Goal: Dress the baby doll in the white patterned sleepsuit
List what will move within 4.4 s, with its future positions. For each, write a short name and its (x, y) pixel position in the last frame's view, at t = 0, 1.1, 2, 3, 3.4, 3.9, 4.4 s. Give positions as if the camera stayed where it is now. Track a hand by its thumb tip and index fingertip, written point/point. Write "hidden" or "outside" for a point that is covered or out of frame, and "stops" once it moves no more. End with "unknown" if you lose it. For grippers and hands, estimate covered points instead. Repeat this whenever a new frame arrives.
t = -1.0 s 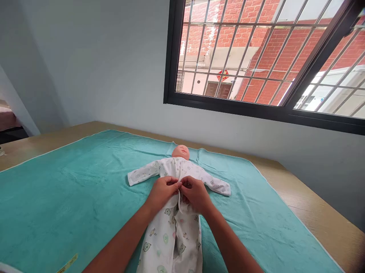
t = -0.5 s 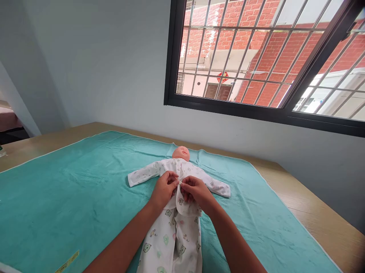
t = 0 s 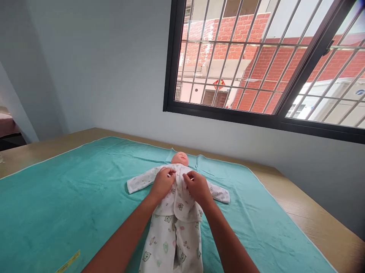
left hand: (174, 176)/(177, 174) (183, 171)/(183, 173) (184, 171)/(183, 173) (180, 170)/(181, 173) (181, 170)/(178, 168) (179, 167)/(181, 170) (179, 164)/(180, 166)
right hand: (185, 175)/(186, 181) (185, 170)/(184, 175) (183, 170)/(185, 172) (181, 172)/(182, 174) (182, 172)/(183, 173) (179, 163)/(184, 170) (182, 167)/(184, 169)

